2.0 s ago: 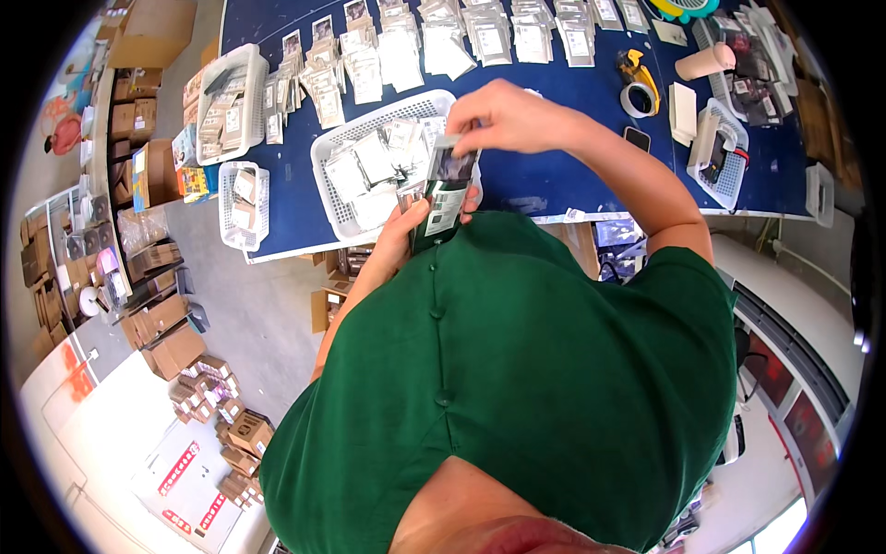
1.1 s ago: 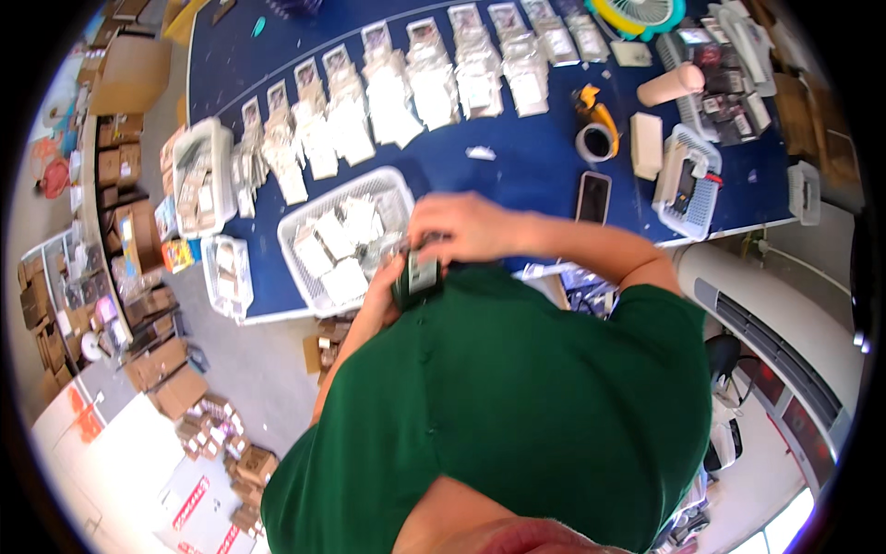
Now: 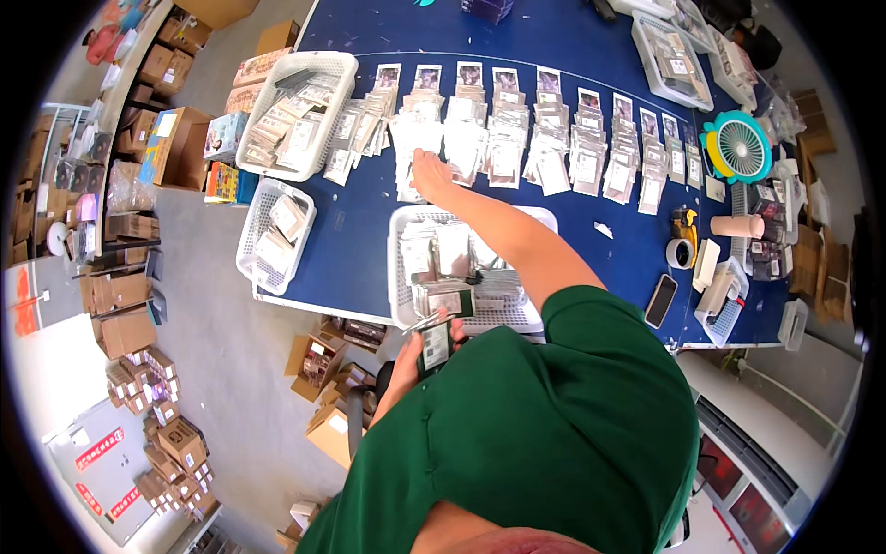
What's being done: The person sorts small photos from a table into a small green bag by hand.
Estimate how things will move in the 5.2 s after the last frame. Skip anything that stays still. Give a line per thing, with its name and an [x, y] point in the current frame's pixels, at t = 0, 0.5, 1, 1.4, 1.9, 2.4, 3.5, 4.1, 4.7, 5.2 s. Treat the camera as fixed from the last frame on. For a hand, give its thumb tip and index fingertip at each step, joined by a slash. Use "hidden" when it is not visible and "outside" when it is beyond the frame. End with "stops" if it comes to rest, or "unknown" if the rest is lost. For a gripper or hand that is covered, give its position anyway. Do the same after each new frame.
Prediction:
stack of green pouches: [433, 346] [354, 350] [358, 364] [362, 375] [369, 367] [370, 337] [368, 359] [380, 355] [399, 327] [456, 328]
green pouch with photo: hidden hidden [357, 364] [364, 373] [370, 362] [367, 295] hidden hidden hidden hidden
green pouch with photo: hidden hidden hidden hidden hidden hidden [361, 362] [371, 364] [402, 323] [467, 331]
left hand: [414, 329]/[442, 314] [331, 337]/[364, 312] [335, 348]/[378, 333] [358, 375]/[386, 339] [351, 355]/[394, 325] [346, 311]/[377, 297] [350, 333]/[393, 322] [356, 327]/[403, 318] [391, 307]/[421, 297] [448, 293]/[474, 299]
right hand: [411, 182]/[419, 160] [356, 221]/[363, 211] [367, 348]/[366, 345] [379, 357]/[378, 352] [374, 300]/[374, 292] [379, 280]/[383, 265] [375, 327]/[377, 319] [383, 314]/[383, 306] [421, 300]/[416, 301] [482, 324]/[485, 313]

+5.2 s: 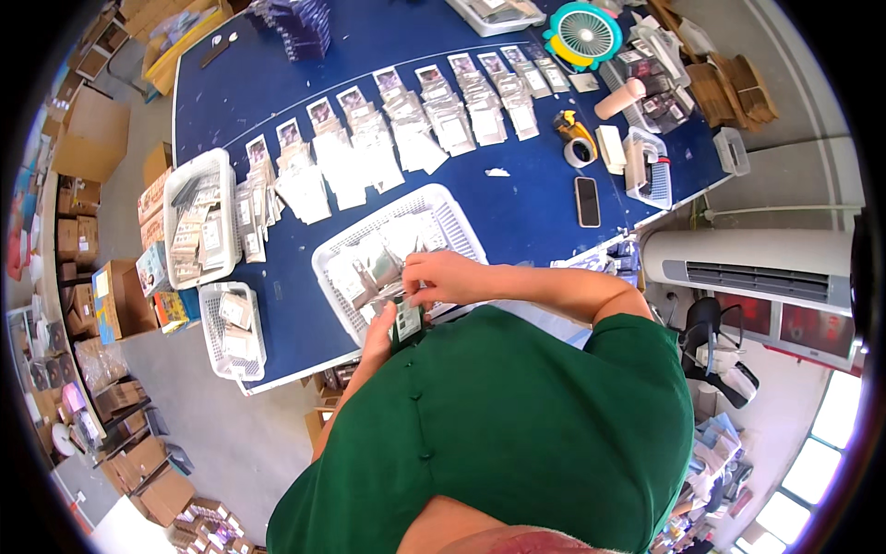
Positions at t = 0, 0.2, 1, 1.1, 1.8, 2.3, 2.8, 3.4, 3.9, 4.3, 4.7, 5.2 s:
stack of green pouches: [406, 324] [430, 294] [488, 262] [492, 261] [484, 312] [491, 311] [495, 287] [455, 284] [428, 311] [427, 318] [424, 319] [435, 344]
green pouch with photo: [407, 319] [466, 205] [519, 105] [524, 111] [524, 111] [524, 111] [524, 111] [524, 111] hidden hidden hidden hidden
green pouch with photo: hidden hidden hidden hidden [489, 307] [499, 307] [503, 279] [419, 154] [370, 156] [327, 156] hidden hidden
left hand: [381, 298]/[409, 293] [399, 267]/[440, 260] [466, 244]/[485, 233] [478, 241]/[487, 230] [481, 295]/[492, 272] [482, 298]/[497, 276] [478, 265]/[501, 252] [423, 266]/[451, 251] [392, 310]/[419, 281] [399, 315]/[419, 290] [398, 313]/[413, 285] [423, 332]/[437, 304]
right hand: [418, 306]/[416, 297] [479, 196]/[483, 192] [502, 110]/[502, 99] [482, 142]/[478, 135] [501, 274]/[501, 275] [514, 217]/[512, 214] [514, 201]/[508, 200] [428, 141]/[430, 139] [373, 163]/[370, 155] [338, 166]/[336, 162] [370, 267]/[369, 261] [443, 312]/[446, 314]

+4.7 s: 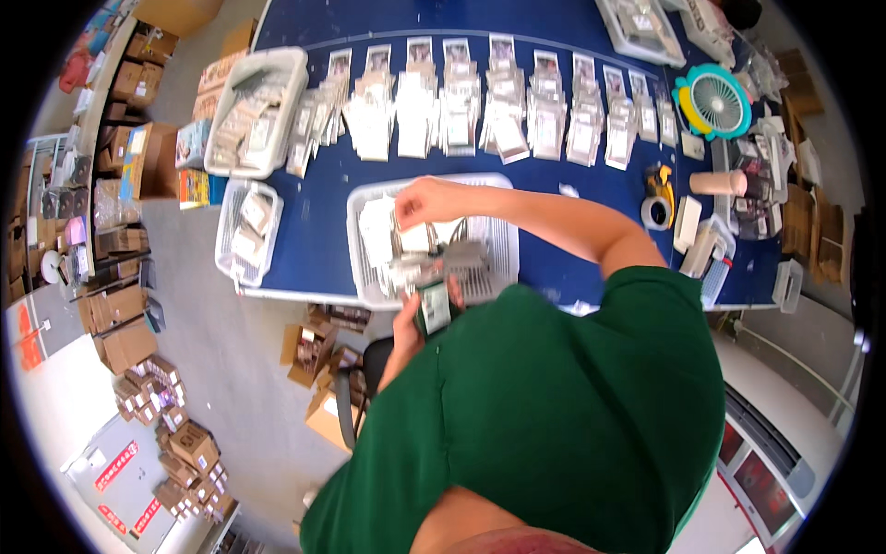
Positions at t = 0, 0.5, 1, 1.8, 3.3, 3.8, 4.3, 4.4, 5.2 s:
stack of green pouches: [435, 307] [432, 340] [445, 329] [451, 325] [404, 308] [417, 295] [425, 308] [430, 305] [446, 353]
green pouch with photo: hidden [437, 340] [448, 330] [457, 323] [369, 121] hidden hidden hidden hidden
left hand: [412, 292]/[440, 268] [426, 327]/[453, 302] [439, 322]/[464, 291] [443, 310]/[474, 290] [377, 293]/[410, 277] [391, 272]/[428, 261] [399, 293]/[427, 271] [404, 290]/[434, 266] [443, 343]/[466, 314]
right hand: [406, 231]/[407, 224] [454, 318]/[456, 320] [471, 305]/[473, 300] [482, 266]/[489, 254] [366, 128]/[367, 113] [461, 138]/[458, 130] [433, 141]/[438, 125] [420, 204]/[422, 198] [470, 340]/[466, 332]

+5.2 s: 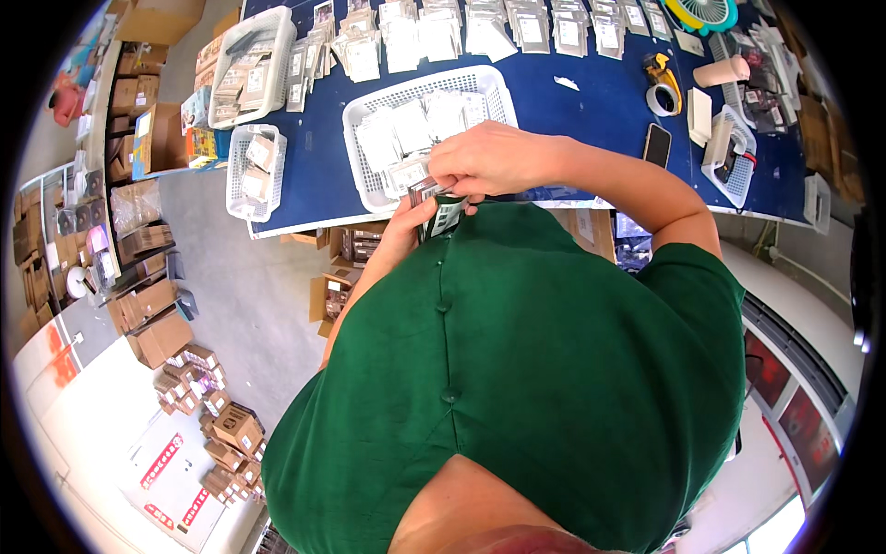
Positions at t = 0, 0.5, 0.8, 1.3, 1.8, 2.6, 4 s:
stack of green pouches: [442, 219] [450, 192] [457, 167] [444, 160] [442, 165] [442, 203] [445, 159]
green pouch with photo: [446, 216] [453, 183] [461, 158] [495, 47] hidden hidden hidden
green pouch with photo: hidden hidden hidden hidden hidden [454, 162] [526, 37]
left hand: [433, 199]/[461, 179] [421, 165]/[478, 160] [429, 136]/[465, 134] [416, 138]/[455, 131] [415, 138]/[455, 131] [425, 167]/[467, 152] [413, 132]/[457, 130]
right hand: [464, 195]/[458, 188] [462, 95]/[461, 92] [471, 138]/[470, 125] [494, 43]/[491, 37] [443, 92]/[442, 91] [467, 122]/[471, 116] [523, 35]/[529, 17]

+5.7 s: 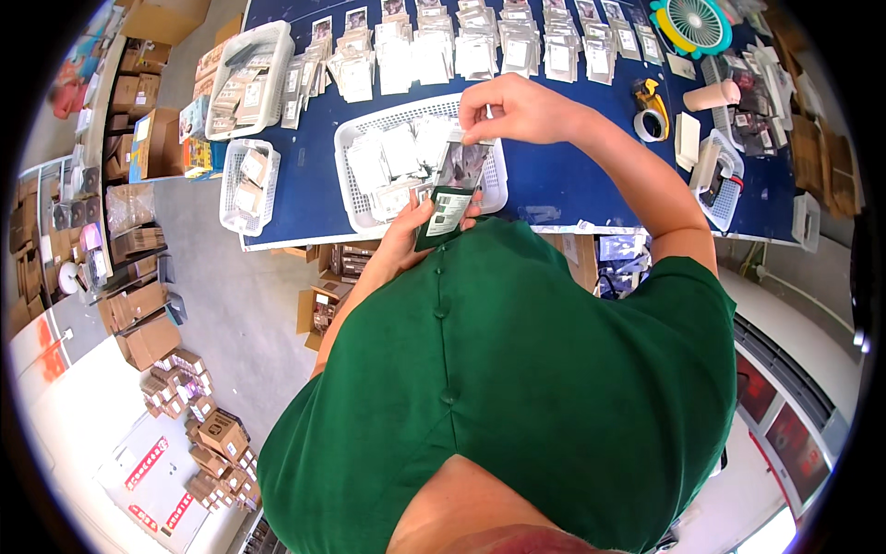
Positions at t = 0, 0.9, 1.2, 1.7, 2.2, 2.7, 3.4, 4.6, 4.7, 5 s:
stack of green pouches: [440, 222] [450, 180] [449, 182] [445, 206] [438, 228] [460, 195] [466, 169] [454, 202] [454, 205] [434, 212]
green pouch with photo: [447, 213] [559, 78] [552, 62] hidden hidden hidden hidden hidden hidden hidden
green pouch with photo: hidden hidden hidden [450, 201] [443, 222] [466, 186] [489, 107] hidden hidden hidden
green pouch with photo: hidden hidden hidden hidden hidden hidden hidden [458, 197] [458, 200] [436, 204]
left hand: [429, 200]/[463, 184] [424, 152]/[462, 152] [426, 157]/[453, 150] [436, 184]/[462, 171] [422, 198]/[468, 195] [435, 156]/[477, 160] [451, 137]/[478, 144] [442, 184]/[469, 177] [440, 188]/[468, 179] [412, 190]/[454, 182]
right hand: [469, 142]/[472, 134] [556, 65]/[556, 59] [546, 61]/[550, 45] [466, 172]/[466, 169] [472, 159]/[473, 153] [483, 149]/[480, 139] [501, 86]/[506, 88] [477, 169]/[471, 171] [475, 170]/[469, 172] [457, 134]/[461, 134]

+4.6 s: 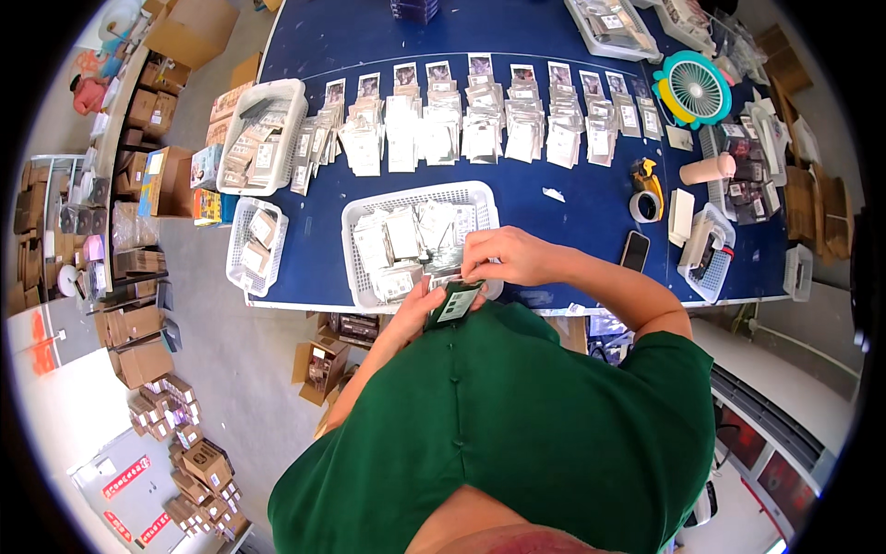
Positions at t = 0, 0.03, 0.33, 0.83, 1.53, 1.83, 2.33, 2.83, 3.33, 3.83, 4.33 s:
stack of green pouches: [453, 305] [452, 308] [435, 315] [430, 312] [397, 276] [390, 303] hidden hidden hidden hidden hidden
green pouch with photo: [457, 302] [456, 305] [437, 311] [429, 309] [382, 225] [369, 161] hidden hidden hidden hidden hidden
green pouch with photo: hidden hidden hidden hidden hidden hidden [386, 294] [411, 328] [427, 327] [453, 302] [420, 263]
left hand: [443, 292]/[468, 279] [441, 295]/[467, 280] [416, 299]/[454, 284] [399, 287]/[452, 282] [364, 260]/[404, 248] [352, 294]/[394, 271] [362, 279]/[402, 266] [389, 310]/[436, 296] [383, 295]/[456, 291] [414, 278]/[476, 267] [375, 252]/[422, 244]
right hand: [476, 280]/[471, 279] [474, 281]/[468, 280] [460, 249]/[464, 248] [444, 228]/[442, 224] [386, 212]/[388, 198] [365, 154]/[368, 145] [382, 269]/[381, 269] [418, 300]/[423, 295] [437, 255]/[437, 253] [476, 216]/[473, 214] [424, 252]/[433, 239]

